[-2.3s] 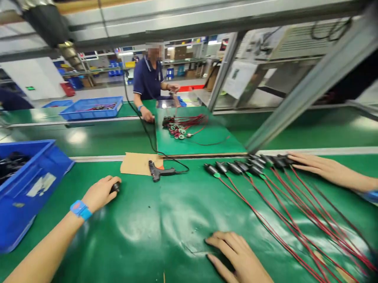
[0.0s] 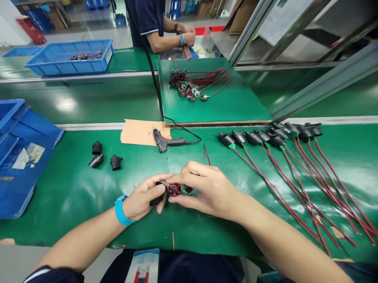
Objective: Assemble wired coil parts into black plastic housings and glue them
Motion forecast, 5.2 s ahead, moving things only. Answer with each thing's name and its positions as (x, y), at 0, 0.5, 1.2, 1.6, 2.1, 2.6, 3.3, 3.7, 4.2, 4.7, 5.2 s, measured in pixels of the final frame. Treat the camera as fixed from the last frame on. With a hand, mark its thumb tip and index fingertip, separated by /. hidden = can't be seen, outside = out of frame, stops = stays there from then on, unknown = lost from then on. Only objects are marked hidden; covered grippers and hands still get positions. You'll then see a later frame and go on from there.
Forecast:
black plastic housing: (157, 194) (159, 194) (157, 197) (159, 192) (157, 193) (160, 187) (164, 194) (170, 196) (171, 194) (171, 195) (161, 187)
coil with green board and red wires: (176, 189) (174, 194) (169, 189) (174, 192) (175, 191) (183, 184) (173, 195) (175, 196) (175, 193) (175, 194) (171, 185)
left hand: (165, 184)/(175, 179) (170, 189)/(172, 188) (164, 182)/(170, 186) (168, 190)/(168, 186) (173, 196)/(168, 185) (168, 196)/(165, 178) (173, 208)/(170, 190) (173, 208)/(178, 190) (172, 205)/(178, 187) (172, 207)/(176, 187) (174, 193)/(171, 180)
right hand: (173, 197)/(168, 182) (187, 186)/(181, 184) (188, 185)/(180, 184) (173, 202)/(171, 183) (174, 196)/(169, 185) (180, 191)/(180, 178) (174, 204)/(170, 192) (185, 188)/(179, 187) (187, 188)/(181, 186) (183, 188)/(174, 185) (179, 185)/(172, 178)

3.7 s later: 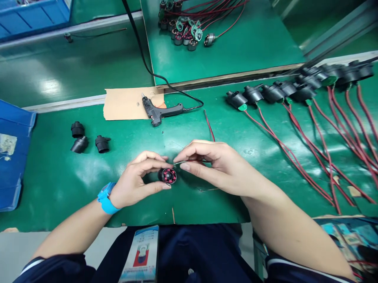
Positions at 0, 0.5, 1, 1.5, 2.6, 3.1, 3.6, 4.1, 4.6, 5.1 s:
black plastic housing: (165, 175) (166, 173) (166, 174) (155, 165) (162, 165) (161, 164) (166, 163) (166, 165) (155, 161) (141, 166)
coil with green board and red wires: (169, 175) (169, 172) (168, 173) (166, 163) (167, 162) (170, 164) (167, 160) (168, 160) (161, 157) (150, 161)
left hand: (169, 188)/(174, 168) (168, 184)/(173, 164) (168, 186)/(171, 165) (170, 171)/(166, 157) (166, 172)/(163, 164) (170, 172)/(164, 163) (168, 172)/(163, 165) (168, 172)/(166, 165) (164, 166)/(164, 148) (160, 164)/(153, 154)
right hand: (181, 165)/(175, 165) (184, 165)/(176, 164) (179, 165)/(168, 163) (175, 162)/(166, 155) (171, 170)/(166, 158) (166, 167)/(164, 156) (171, 161)/(172, 157) (174, 156)/(171, 158) (167, 157)/(173, 163) (162, 170)/(162, 168)

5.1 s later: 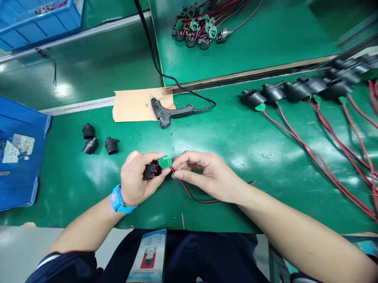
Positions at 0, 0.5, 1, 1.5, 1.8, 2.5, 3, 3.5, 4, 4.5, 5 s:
black plastic housing: (151, 170) (148, 173) (139, 167) (143, 172) (143, 171) (144, 182) (142, 176) (158, 166) (163, 164) (162, 166) (159, 165)
coil with green board and red wires: (159, 165) (157, 168) (146, 161) (149, 166) (150, 166) (151, 177) (149, 172) (160, 164) (165, 164) (164, 166) (161, 166)
black hot glue gun: (167, 114) (167, 114) (220, 132) (223, 158) (222, 159) (169, 134) (160, 128) stops
left hand: (170, 168)/(163, 157) (167, 171)/(159, 161) (156, 163)/(148, 153) (160, 167)/(151, 157) (160, 167)/(152, 157) (162, 176)/(154, 166) (160, 172)/(153, 163) (164, 173)/(165, 149) (167, 169)/(167, 153) (165, 169)/(171, 158) (164, 167)/(165, 157)
right hand: (173, 175)/(172, 173) (182, 130)/(175, 115) (200, 140)/(210, 113) (202, 145)/(203, 130) (209, 143)/(199, 135) (175, 140)/(173, 124) (169, 151)/(159, 133) (180, 163)/(175, 161) (184, 172)/(170, 166) (180, 178)/(168, 169) (174, 172)/(172, 174)

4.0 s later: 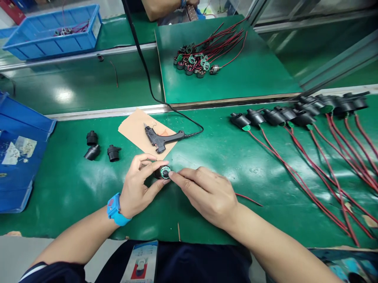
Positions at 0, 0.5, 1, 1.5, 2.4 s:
right hand: (182, 180)/(170, 174) (179, 186)/(167, 177) (173, 180)/(171, 182) (165, 185)/(166, 174) (170, 189)/(167, 175)

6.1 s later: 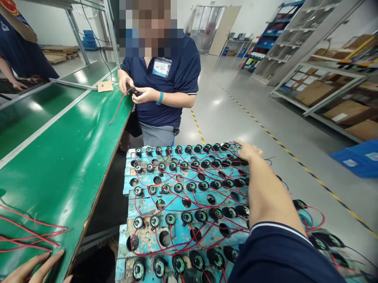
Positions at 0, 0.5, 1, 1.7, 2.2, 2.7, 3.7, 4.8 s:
right hand: (237, 131)/(237, 129) (134, 212)/(126, 213) unknown

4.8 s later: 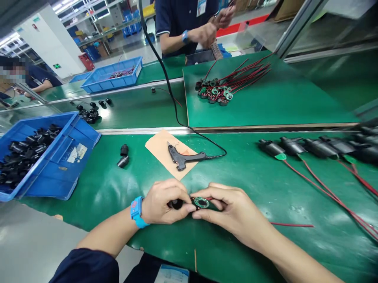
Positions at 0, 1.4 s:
black plastic housing: (176, 204) (194, 190)
coil with green board and red wires: (200, 203) (199, 190)
left hand: (197, 208)/(192, 202) (197, 203)/(193, 186)
right hand: (191, 210)/(190, 199) (211, 194)/(209, 193)

